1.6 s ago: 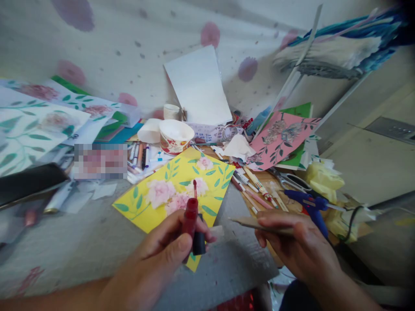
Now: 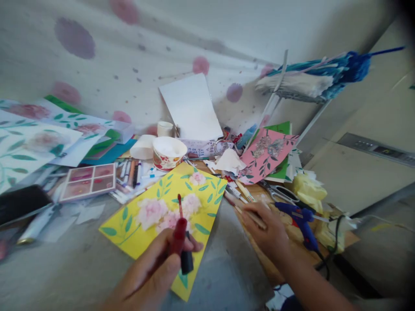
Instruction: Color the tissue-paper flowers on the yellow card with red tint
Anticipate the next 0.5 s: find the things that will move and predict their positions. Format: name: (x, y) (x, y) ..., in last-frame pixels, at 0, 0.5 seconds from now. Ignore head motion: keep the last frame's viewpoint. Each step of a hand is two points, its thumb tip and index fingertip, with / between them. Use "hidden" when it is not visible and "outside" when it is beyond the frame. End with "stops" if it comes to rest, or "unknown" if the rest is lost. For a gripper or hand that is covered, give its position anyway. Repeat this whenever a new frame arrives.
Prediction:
slim beige pen-like tool: (246, 212) (241, 218)
right hand: (245, 214)/(242, 211) (227, 249)/(215, 235)

